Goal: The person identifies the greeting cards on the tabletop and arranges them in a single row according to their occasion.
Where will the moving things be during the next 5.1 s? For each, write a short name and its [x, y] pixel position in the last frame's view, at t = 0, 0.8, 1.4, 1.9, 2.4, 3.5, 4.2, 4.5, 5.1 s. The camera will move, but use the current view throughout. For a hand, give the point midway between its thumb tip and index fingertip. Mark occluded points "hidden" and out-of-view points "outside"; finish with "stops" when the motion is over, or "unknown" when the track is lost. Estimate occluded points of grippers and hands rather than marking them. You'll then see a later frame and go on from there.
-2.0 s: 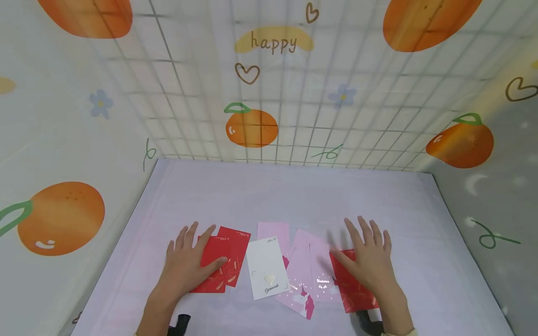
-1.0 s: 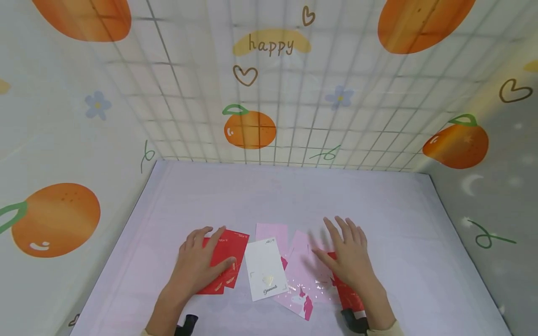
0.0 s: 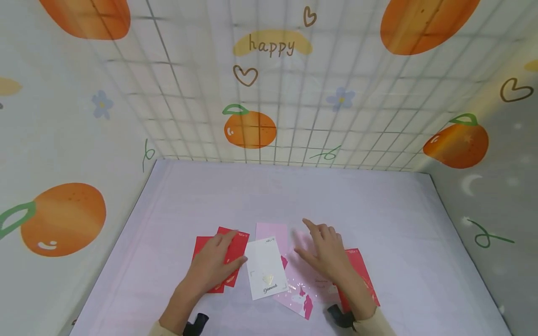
white greeting card with diamond: [266, 268] [266, 268] [266, 268] [265, 271] [266, 270] [268, 264] [275, 258] [277, 253] [280, 246]
left hand: [239, 247] [248, 251] [249, 253] [248, 254] [248, 253] [251, 253] [257, 249] [261, 252] [262, 258]
right hand: [298, 235] [275, 239] [272, 242] [274, 241] [277, 241] [280, 234] [288, 230] [292, 226] [298, 222]

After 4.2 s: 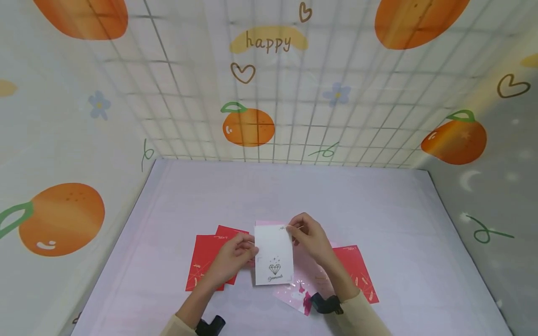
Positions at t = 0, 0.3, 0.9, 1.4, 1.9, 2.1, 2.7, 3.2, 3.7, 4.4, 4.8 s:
white greeting card with diamond: [274, 254] [276, 249] [279, 242] [279, 241] [274, 234] [273, 231] [270, 229] [269, 226] [260, 211] [231, 189] [214, 182]
left hand: [256, 246] [260, 248] [261, 254] [261, 253] [257, 246] [256, 243] [254, 241] [251, 238] [242, 221] [213, 198] [196, 190]
right hand: [287, 226] [291, 222] [297, 218] [296, 217] [290, 225] [288, 230] [287, 237] [285, 234] [276, 220] [247, 201] [231, 193]

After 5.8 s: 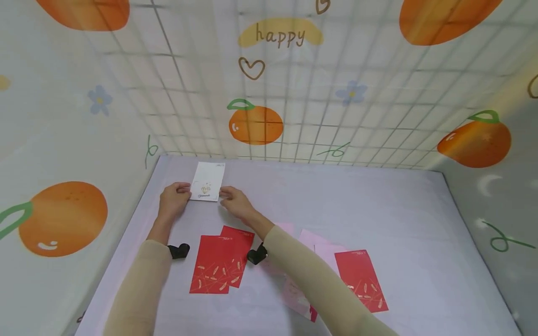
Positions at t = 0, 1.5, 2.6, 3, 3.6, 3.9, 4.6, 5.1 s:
left hand: [188, 189] [190, 186] [213, 200] [225, 209] [240, 222] [243, 228] [249, 233] [251, 233]
right hand: [219, 195] [216, 196] [255, 206] [266, 215] [282, 231] [284, 238] [290, 245] [291, 241]

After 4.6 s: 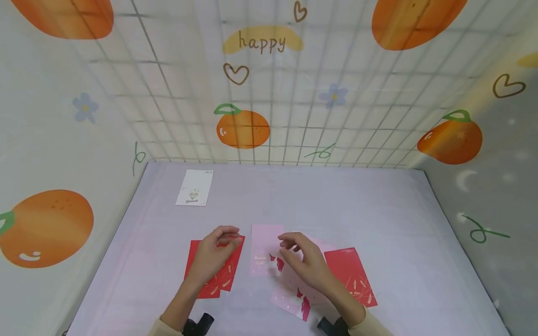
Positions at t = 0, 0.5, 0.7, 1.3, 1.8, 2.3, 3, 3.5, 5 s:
left hand: [238, 235] [240, 235] [241, 234] [248, 229] [250, 230] [250, 234] [251, 234] [251, 235] [252, 230]
right hand: [278, 245] [280, 241] [280, 238] [283, 230] [280, 231] [279, 233] [279, 232] [281, 228] [283, 226]

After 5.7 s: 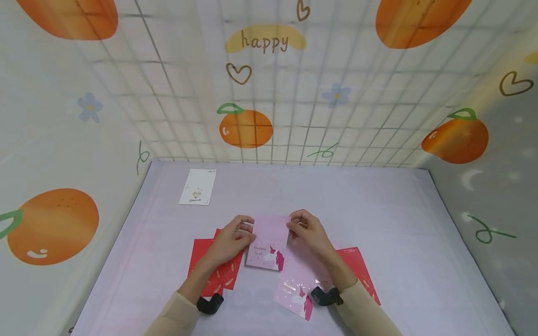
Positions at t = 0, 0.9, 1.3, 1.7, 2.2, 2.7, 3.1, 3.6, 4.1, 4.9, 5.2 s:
pink unicorn greeting card: [268, 243] [276, 237] [276, 237] [276, 238] [277, 237] [273, 230] [269, 225] [268, 225] [269, 224] [268, 221] [265, 219]
left hand: [253, 229] [255, 247] [256, 249] [256, 249] [256, 248] [253, 242] [251, 238] [250, 238] [251, 238] [249, 233] [246, 231]

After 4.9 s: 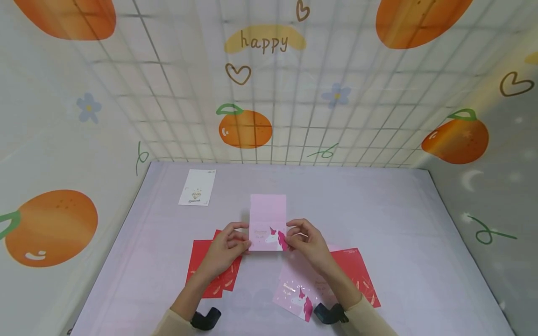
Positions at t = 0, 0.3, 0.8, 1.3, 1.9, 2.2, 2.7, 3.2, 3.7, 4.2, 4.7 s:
pink unicorn greeting card: [268, 222] [265, 220] [262, 218] [257, 212] [247, 197] [240, 190] [233, 185] [231, 187] stops
left hand: [249, 234] [246, 232] [244, 230] [240, 224] [229, 209] [222, 201] [215, 193] stops
right hand: [285, 231] [282, 228] [278, 227] [273, 220] [262, 205] [254, 200] [246, 193] [242, 195] [241, 196] stops

